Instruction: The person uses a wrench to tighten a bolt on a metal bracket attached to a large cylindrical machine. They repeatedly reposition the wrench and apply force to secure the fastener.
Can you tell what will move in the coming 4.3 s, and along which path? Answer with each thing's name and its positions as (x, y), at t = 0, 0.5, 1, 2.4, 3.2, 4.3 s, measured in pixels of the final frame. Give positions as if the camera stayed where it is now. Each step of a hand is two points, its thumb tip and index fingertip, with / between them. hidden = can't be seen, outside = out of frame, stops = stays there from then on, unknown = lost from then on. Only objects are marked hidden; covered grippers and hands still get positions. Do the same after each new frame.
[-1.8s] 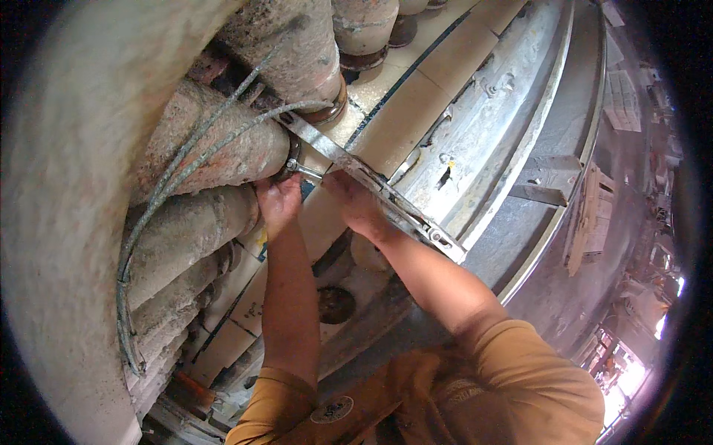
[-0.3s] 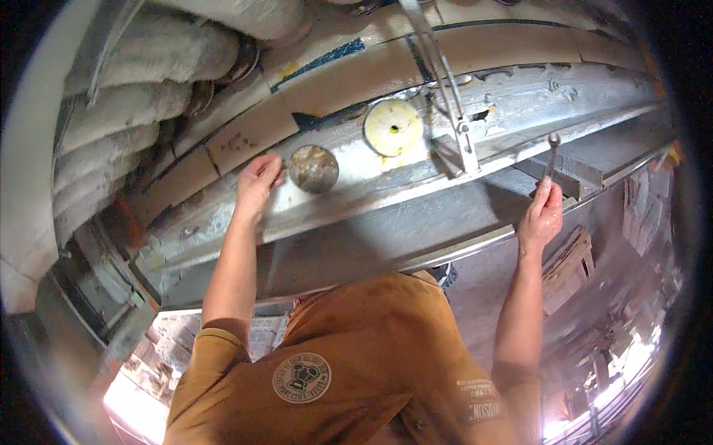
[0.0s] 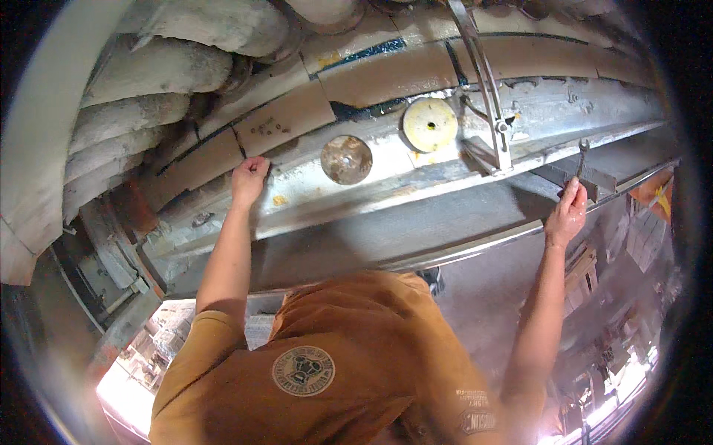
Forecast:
steel open-end wrench: (579, 170) (579, 171) (578, 167) (325, 234) (428, 237) (428, 230)
small steel bolt: (265, 129) hidden hidden (288, 223) hidden hidden
left hand: (267, 164)/(263, 164) (279, 137)/(271, 138) (289, 138)/(288, 143) (304, 218)/(307, 214) (256, 129)/(255, 127) (272, 137)/(271, 132)
right hand: (575, 181)/(567, 187) (576, 182)/(569, 186) (576, 180)/(572, 184) (323, 239)/(320, 217) (428, 233)/(434, 226) (427, 231)/(434, 222)

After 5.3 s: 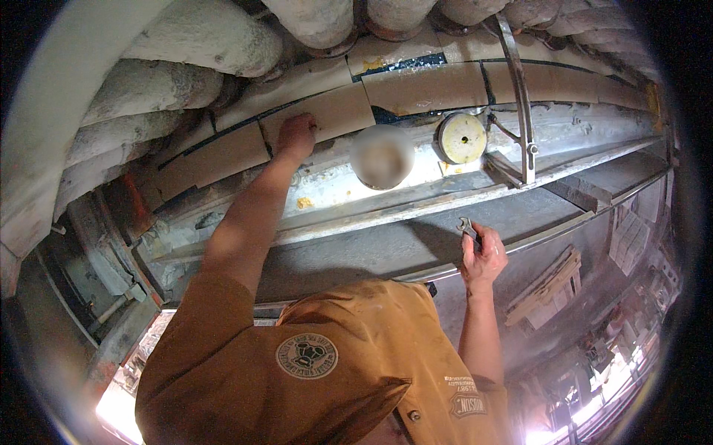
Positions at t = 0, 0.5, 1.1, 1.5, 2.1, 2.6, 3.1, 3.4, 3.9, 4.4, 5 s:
steel open-end wrench: (469, 231) (469, 230) (432, 221) (412, 223) (413, 226) (412, 222) (415, 218) (414, 218) (411, 222) (401, 224) (414, 213)
left hand: (311, 127)/(311, 124) (314, 130)/(315, 126) (381, 209)/(382, 203) (382, 219)/(388, 209) (383, 217)/(394, 213) (384, 213)/(391, 215) (386, 216)/(393, 215) (387, 213)/(395, 214) (391, 214)/(394, 211) (388, 218)/(392, 208) (389, 218)/(390, 216)
right hand: (470, 233)/(476, 227) (469, 234)/(476, 226) (426, 229)/(425, 225) (406, 232)/(404, 227) (405, 234)/(404, 229) (406, 228)/(404, 228) (408, 225)/(407, 226) (407, 226)/(408, 220) (406, 229)/(409, 220) (406, 231)/(410, 223) (407, 224)/(404, 225)

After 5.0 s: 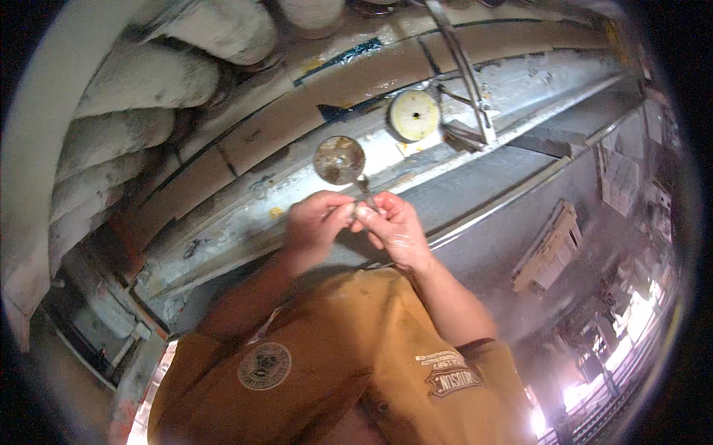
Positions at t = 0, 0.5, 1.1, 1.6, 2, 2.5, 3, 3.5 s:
steel open-end wrench: (369, 198) (373, 191) (389, 195) (371, 216) (490, 190) (559, 136) (555, 133) (552, 132)
left hand: (347, 208)/(348, 206) (349, 208)/(348, 200) (356, 210)/(358, 209) (357, 208)/(361, 204) (401, 160)/(397, 169) (346, 12)/(357, 17) outside outside
right hand: (363, 210)/(362, 211) (363, 207)/(362, 210) (369, 216)/(369, 205) (378, 219)/(380, 204) (478, 195)/(489, 182) (556, 140)/(559, 139) (554, 137)/(557, 138) (551, 137)/(555, 139)

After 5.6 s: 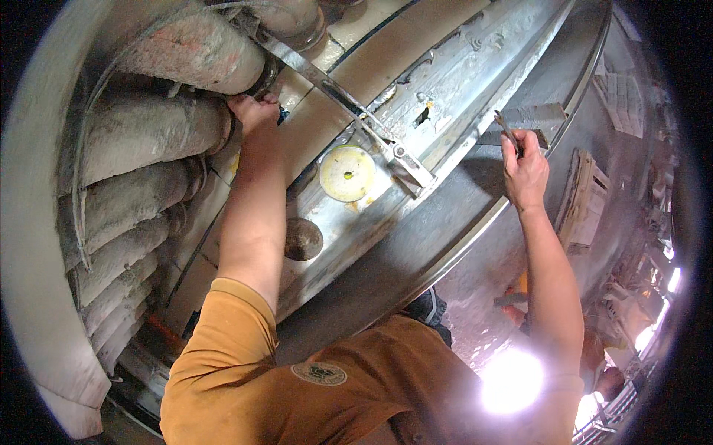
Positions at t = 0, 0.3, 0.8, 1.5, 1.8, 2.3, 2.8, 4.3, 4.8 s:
steel open-end wrench: (509, 133) (510, 133) (509, 137) (379, 168) (283, 103) (277, 88) (281, 81) (274, 87) (273, 88)
left hand: (231, 88)/(247, 81) (237, 86)/(255, 78) (249, 86)/(257, 74) (246, 89)/(249, 79) (261, 95)/(264, 85) (259, 92)/(269, 86) (259, 91)/(273, 88) (256, 88)/(264, 81) (256, 84)/(268, 77)
right hand: (509, 139)/(516, 137) (509, 138)/(517, 136) (511, 140)/(520, 138) (367, 177)/(371, 162) (277, 109)/(283, 101) (264, 103)/(273, 94) (263, 94)/(273, 88) (266, 91)/(278, 86) (265, 96)/(271, 82)

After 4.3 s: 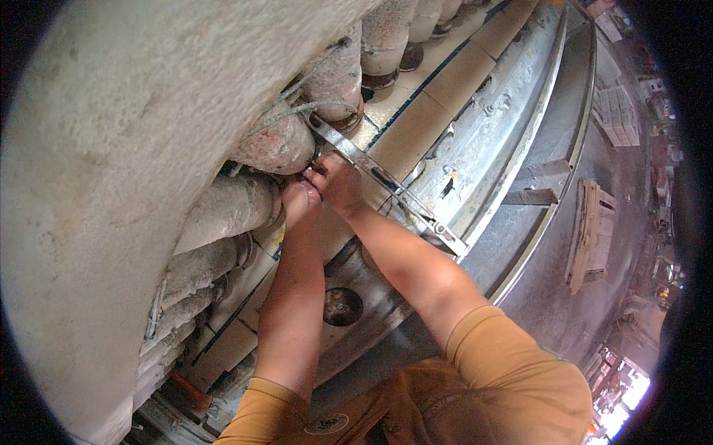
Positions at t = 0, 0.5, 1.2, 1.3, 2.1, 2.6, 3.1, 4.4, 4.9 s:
left hand: (297, 165)/(303, 158) (297, 161)/(309, 155) (291, 166)/(295, 160) (291, 167)/(295, 161) (293, 165)/(298, 155) (290, 161)/(298, 153) (292, 169)/(297, 162) (306, 174)/(306, 161) (310, 175)/(307, 165)
right hand: (311, 171)/(321, 166) (313, 178)/(318, 163) (312, 172)/(317, 165) (311, 172)/(318, 165) (318, 172)/(320, 165) (316, 174)/(319, 167) (314, 179)/(313, 169) (323, 180)/(326, 181) (314, 170)/(328, 181)

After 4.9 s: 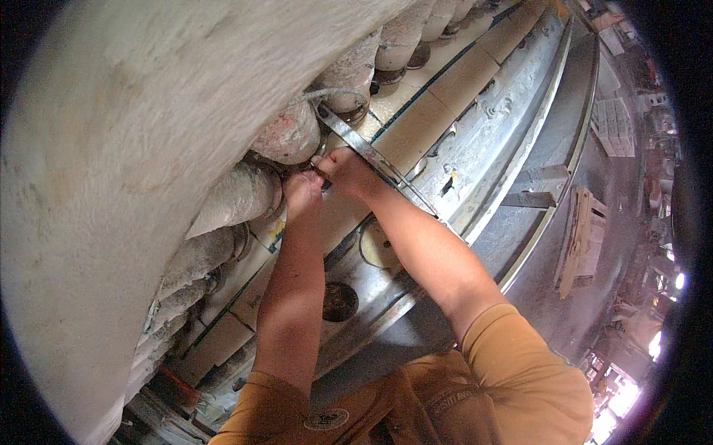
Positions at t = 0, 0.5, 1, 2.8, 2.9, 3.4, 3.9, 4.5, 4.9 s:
steel open-end wrench: (320, 159) (317, 169) (319, 173) (323, 156) (302, 164) (317, 169) (316, 154) (316, 168) (315, 159)
left hand: (306, 167)/(304, 157) (293, 165)/(302, 156) (290, 163)/(303, 156) (322, 183)/(315, 168) (287, 172)/(297, 163) (290, 162)/(303, 154) (300, 172)/(305, 163) (288, 165)/(300, 158) (289, 165)/(300, 159)
right hand: (314, 162)/(327, 174) (309, 161)/(316, 176) (312, 169)/(321, 175) (315, 161)/(314, 171) (302, 167)/(298, 175) (316, 160)/(319, 172) (305, 167)/(308, 173) (315, 163)/(317, 177) (310, 161)/(313, 170)

